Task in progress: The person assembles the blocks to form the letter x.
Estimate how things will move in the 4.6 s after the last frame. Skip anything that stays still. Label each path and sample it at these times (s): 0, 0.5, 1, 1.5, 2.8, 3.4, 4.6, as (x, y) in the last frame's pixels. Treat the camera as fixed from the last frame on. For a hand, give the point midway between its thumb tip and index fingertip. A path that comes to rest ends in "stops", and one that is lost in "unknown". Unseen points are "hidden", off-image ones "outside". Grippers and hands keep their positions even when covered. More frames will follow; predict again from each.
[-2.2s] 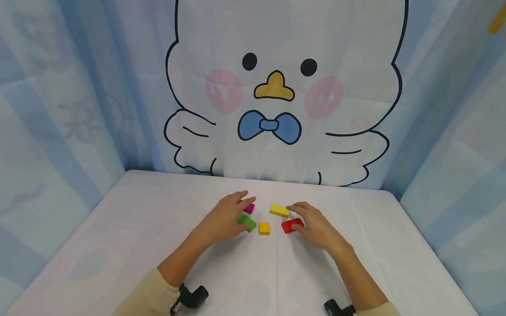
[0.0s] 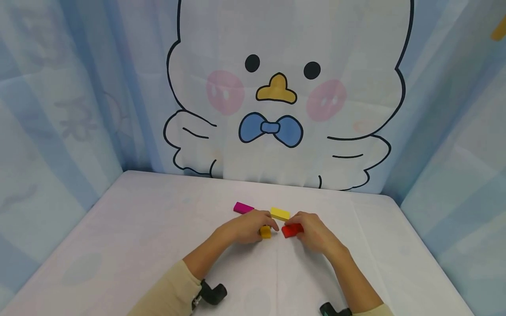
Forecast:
small orange-yellow square block: (266, 232) (268, 233) (267, 237) (267, 246) stops
red rectangular block: (293, 230) (293, 230) (293, 231) (294, 231) (295, 235) (295, 237) (299, 248)
left hand: (272, 234) (273, 236) (271, 242) (272, 250) (275, 253) (265, 256) (263, 269)
right hand: (292, 230) (293, 229) (293, 230) (294, 230) (295, 234) (295, 236) (299, 247)

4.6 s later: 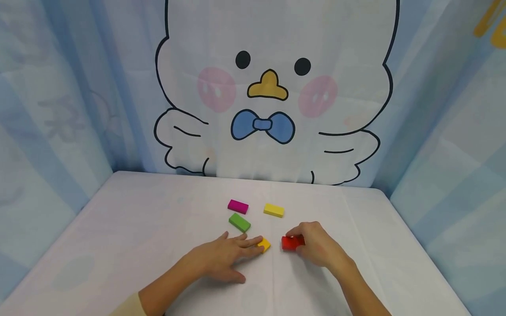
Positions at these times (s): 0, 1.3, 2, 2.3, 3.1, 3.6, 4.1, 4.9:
red rectangular block: (293, 243) (286, 252) (281, 256) (281, 256) (281, 258) (279, 258) stops
right hand: (293, 242) (285, 251) (280, 256) (280, 253) (283, 256) (279, 257) (277, 257) (275, 258)

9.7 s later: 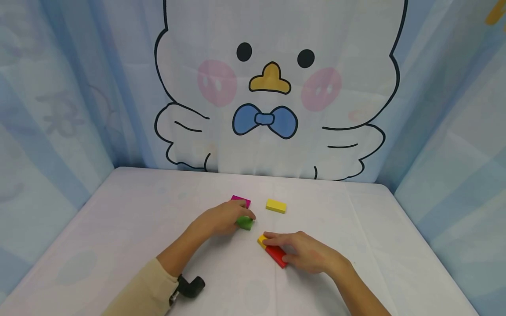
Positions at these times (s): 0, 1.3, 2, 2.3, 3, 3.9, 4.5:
green rectangular block: (244, 222) (243, 236) (248, 243) (248, 245) (246, 248) (249, 250) (251, 250)
left hand: (249, 224) (250, 236) (254, 245) (255, 246) stops

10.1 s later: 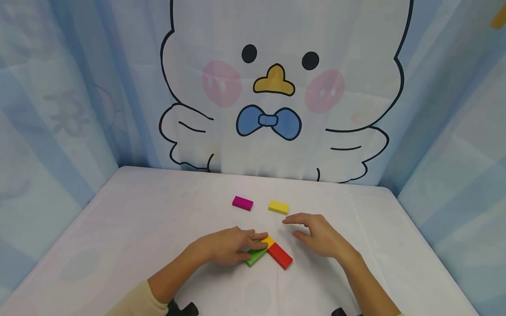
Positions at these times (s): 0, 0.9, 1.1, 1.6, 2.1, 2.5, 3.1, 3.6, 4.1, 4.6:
right hand: (290, 227) (287, 210) (287, 209) (284, 206) (280, 206) (279, 206) (279, 205) (281, 208) (282, 210) (282, 213)

